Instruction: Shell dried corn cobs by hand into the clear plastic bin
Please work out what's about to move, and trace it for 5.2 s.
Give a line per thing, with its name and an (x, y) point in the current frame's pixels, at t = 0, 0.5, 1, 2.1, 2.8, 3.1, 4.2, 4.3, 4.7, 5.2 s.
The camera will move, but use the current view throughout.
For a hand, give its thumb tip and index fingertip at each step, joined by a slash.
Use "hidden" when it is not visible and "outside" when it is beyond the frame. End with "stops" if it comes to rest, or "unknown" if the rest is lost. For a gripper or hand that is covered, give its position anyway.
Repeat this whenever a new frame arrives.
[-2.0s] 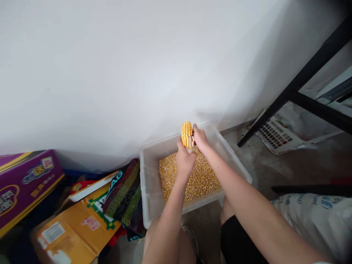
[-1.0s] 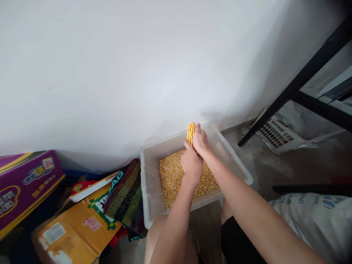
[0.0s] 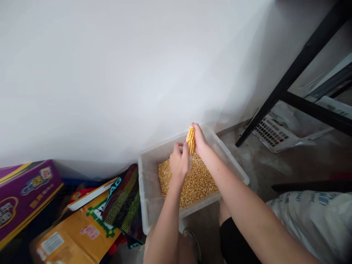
dried corn cob: (190, 142) (181, 158) (182, 150) (182, 161) (183, 157) (179, 159) (184, 167) (185, 167) (186, 164) (186, 161)
left hand: (186, 144)/(186, 145) (176, 142)/(181, 150) (180, 143)/(182, 146) (179, 145)/(183, 156) (180, 145)/(183, 154) (178, 144)/(182, 156) (185, 147)/(188, 157) (186, 147)/(189, 157) (178, 144)/(185, 155) (181, 145)/(187, 152)
right hand: (192, 123)/(187, 132) (178, 136)/(175, 145) (185, 132)/(180, 138) (179, 141)/(180, 145) (182, 136)/(184, 140) (180, 139)/(179, 144) (183, 142)/(183, 144) (184, 143)/(184, 145) (185, 138)/(184, 141) (186, 135)/(184, 140)

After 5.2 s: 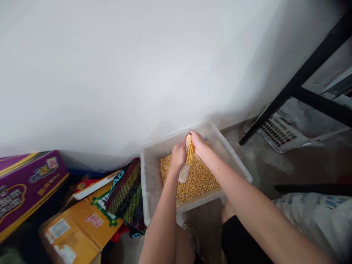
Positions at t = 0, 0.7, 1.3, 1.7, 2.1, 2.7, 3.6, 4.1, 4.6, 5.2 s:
dried corn cob: (188, 157) (188, 160) (190, 163) (190, 160) (191, 158) (192, 157) (193, 154) (196, 159) (191, 154) (193, 153)
left hand: (184, 140)/(189, 148) (189, 138)/(195, 139) (188, 139)/(195, 138) (188, 142)/(195, 139) (192, 138)/(196, 134) (191, 141)/(195, 134) (197, 144)/(196, 152) (197, 145)/(199, 153) (189, 141)/(190, 152) (185, 139)/(185, 145)
right hand: (189, 131)/(187, 135) (190, 130)/(186, 137) (189, 132)/(187, 139) (191, 130)/(188, 137) (192, 129)/(189, 135) (193, 127)/(191, 134) (197, 127)/(194, 133) (191, 134)/(193, 136) (189, 132)/(192, 135) (194, 128)/(196, 132)

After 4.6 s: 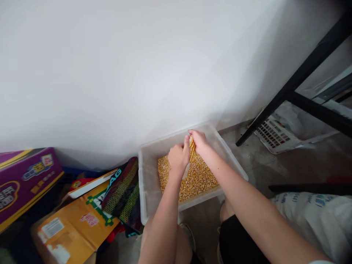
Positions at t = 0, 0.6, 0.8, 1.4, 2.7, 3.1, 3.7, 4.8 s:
dried corn cob: (190, 153) (192, 152) (195, 151) (198, 156) (176, 145) (174, 146) (172, 152) (171, 151)
left hand: (188, 140)/(188, 151) (184, 139)/(184, 144) (194, 140)/(193, 147) (199, 141)/(197, 151) (169, 135)/(169, 138) (173, 134)/(174, 138) (174, 139)/(171, 142) (169, 137)/(169, 141)
right hand: (188, 132)/(191, 134) (193, 127)/(195, 132) (195, 128)/(195, 132) (197, 131)/(198, 135) (188, 134)/(190, 145) (177, 141)/(178, 151) (174, 143)/(177, 155) (182, 139)/(184, 148)

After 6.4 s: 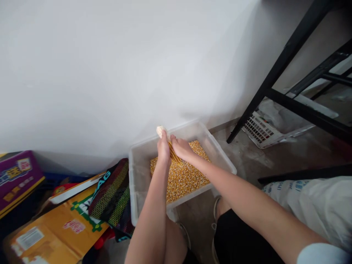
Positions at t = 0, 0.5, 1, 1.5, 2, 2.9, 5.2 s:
dried corn cob: (169, 145) (182, 136) (187, 133) (187, 132) (184, 133) (173, 134) (154, 145)

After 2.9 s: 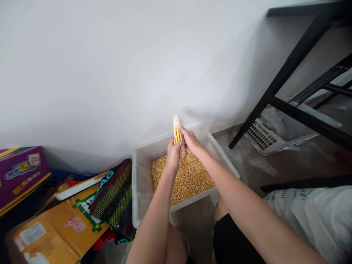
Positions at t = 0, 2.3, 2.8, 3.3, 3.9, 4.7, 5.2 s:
dried corn cob: (178, 136) (159, 146) (158, 147) (159, 148) (161, 146) (174, 140) (172, 143)
left hand: (185, 142)/(183, 138) (165, 138)/(164, 143) (161, 138)/(163, 142) unknown
right hand: (181, 127)/(177, 137) (165, 151)/(167, 154) (167, 147)/(164, 154) (163, 157)/(162, 154) (167, 157)/(164, 148) (172, 138)/(173, 143) (170, 138)/(171, 142)

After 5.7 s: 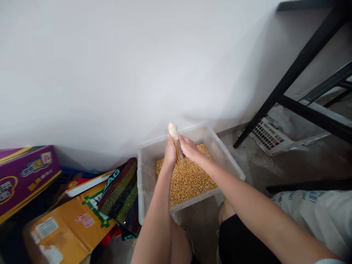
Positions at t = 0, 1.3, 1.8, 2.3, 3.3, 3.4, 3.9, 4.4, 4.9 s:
dried corn cob: (176, 141) (175, 148) (170, 147) (169, 148) (164, 146) (164, 146) (169, 146) (166, 145) (162, 144)
right hand: (179, 135)/(173, 139) (177, 151)/(177, 156) (175, 148)/(174, 157) (171, 153)/(172, 157) (169, 155)/(166, 154) (169, 151)/(165, 152) (174, 149)/(169, 150) (171, 154)/(169, 149) (168, 148)/(167, 146)

